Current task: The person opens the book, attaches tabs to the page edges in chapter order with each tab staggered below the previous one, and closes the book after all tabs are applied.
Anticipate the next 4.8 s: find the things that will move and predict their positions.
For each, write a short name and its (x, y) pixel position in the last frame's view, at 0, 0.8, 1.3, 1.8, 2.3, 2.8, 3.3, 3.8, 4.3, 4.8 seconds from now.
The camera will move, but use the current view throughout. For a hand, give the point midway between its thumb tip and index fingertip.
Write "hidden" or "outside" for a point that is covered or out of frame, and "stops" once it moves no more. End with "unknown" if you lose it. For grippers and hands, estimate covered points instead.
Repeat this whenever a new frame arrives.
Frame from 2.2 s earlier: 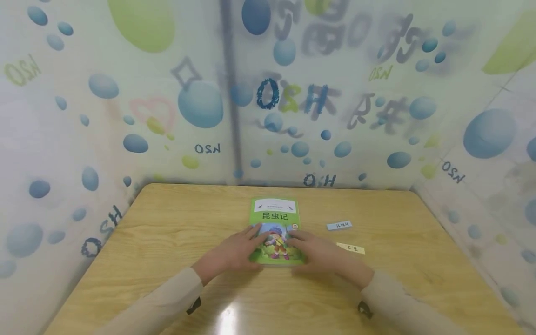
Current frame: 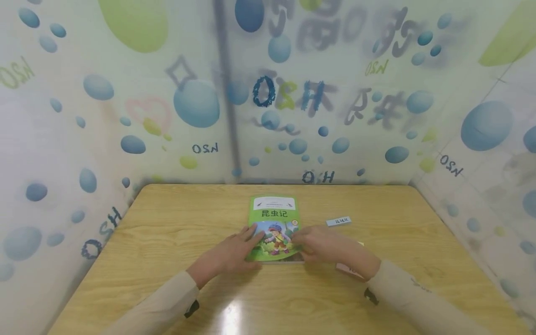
green illustrated paperback book: (275, 229) (276, 225) (275, 225) (261, 227) (254, 227) (251, 228) (252, 228) stops
left hand: (258, 248) (272, 240) (264, 233) (229, 217) (204, 224) (205, 233) (226, 232) (254, 234) (252, 236) unknown
right hand: (292, 251) (290, 244) (306, 232) (300, 246) (291, 256) (283, 255) (284, 255) (285, 256) (287, 256) (289, 259)

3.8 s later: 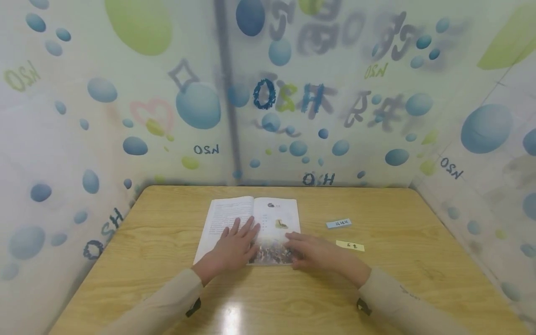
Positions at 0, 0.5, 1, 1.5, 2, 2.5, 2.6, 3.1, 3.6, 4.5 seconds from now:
right hand: (285, 257) (287, 257) (289, 260) (290, 263) (291, 263) (292, 262) (292, 261) (294, 248) (301, 244) (299, 253)

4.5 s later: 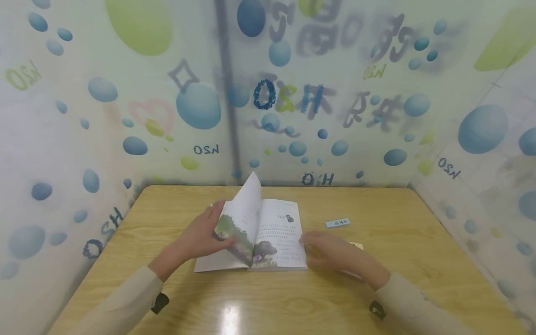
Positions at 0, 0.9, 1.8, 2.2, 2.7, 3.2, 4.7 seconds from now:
left hand: (225, 220) (214, 230) (249, 237) unknown
right hand: (299, 252) (282, 259) (272, 262) (269, 260) (271, 261) (274, 262) (275, 263)

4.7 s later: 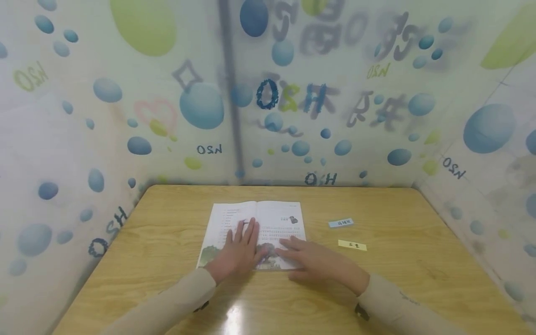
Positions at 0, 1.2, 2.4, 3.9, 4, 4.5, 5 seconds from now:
pad of blue sticky tabs: (341, 223) (341, 223) (340, 223) (346, 227) (345, 227) (329, 226) (303, 228)
left hand: (258, 235) (260, 246) (262, 247) unknown
right hand: (278, 263) (288, 257) (335, 224) (344, 232) (344, 233) (327, 232) (302, 233)

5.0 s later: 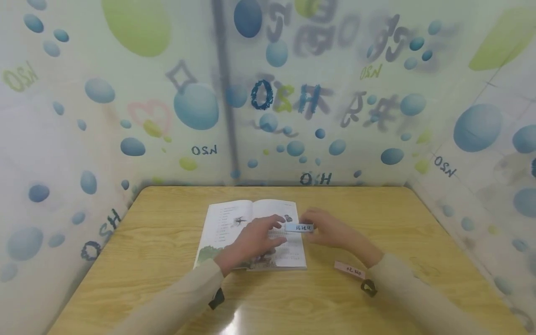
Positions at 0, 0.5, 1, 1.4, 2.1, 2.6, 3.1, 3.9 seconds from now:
pad of blue sticky tabs: (299, 227) (293, 231) (291, 233) (289, 235) (289, 236) (289, 236) (288, 239) (286, 240)
left hand: (281, 230) (280, 233) (280, 236) (278, 238) (276, 241) (277, 242) stops
right hand: (298, 232) (292, 234) (291, 237) (289, 238) stops

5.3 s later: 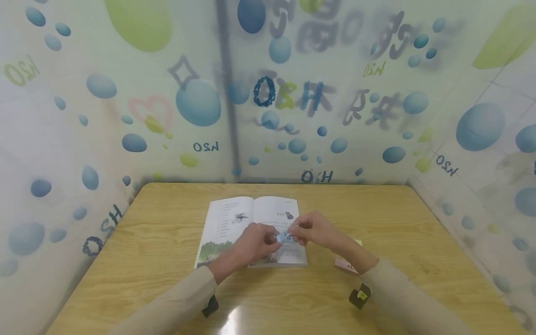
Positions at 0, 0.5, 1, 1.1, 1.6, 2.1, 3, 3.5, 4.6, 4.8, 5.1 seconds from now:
pad of blue sticky tabs: (286, 238) (288, 237) (287, 242) (288, 245) (292, 263) (290, 272) stops
single blue sticky tab: (287, 234) (288, 231) (304, 206) (309, 205) (316, 207) (314, 212) (313, 215) (314, 214) (307, 217) stops
left hand: (276, 241) (277, 243) (275, 247) (275, 250) (278, 267) (276, 275) (265, 254) (264, 248) (267, 246) (271, 240) (278, 230)
right hand: (285, 234) (284, 230) (305, 209) (310, 208) (317, 210) (315, 214) (315, 217) (315, 217) (307, 218) stops

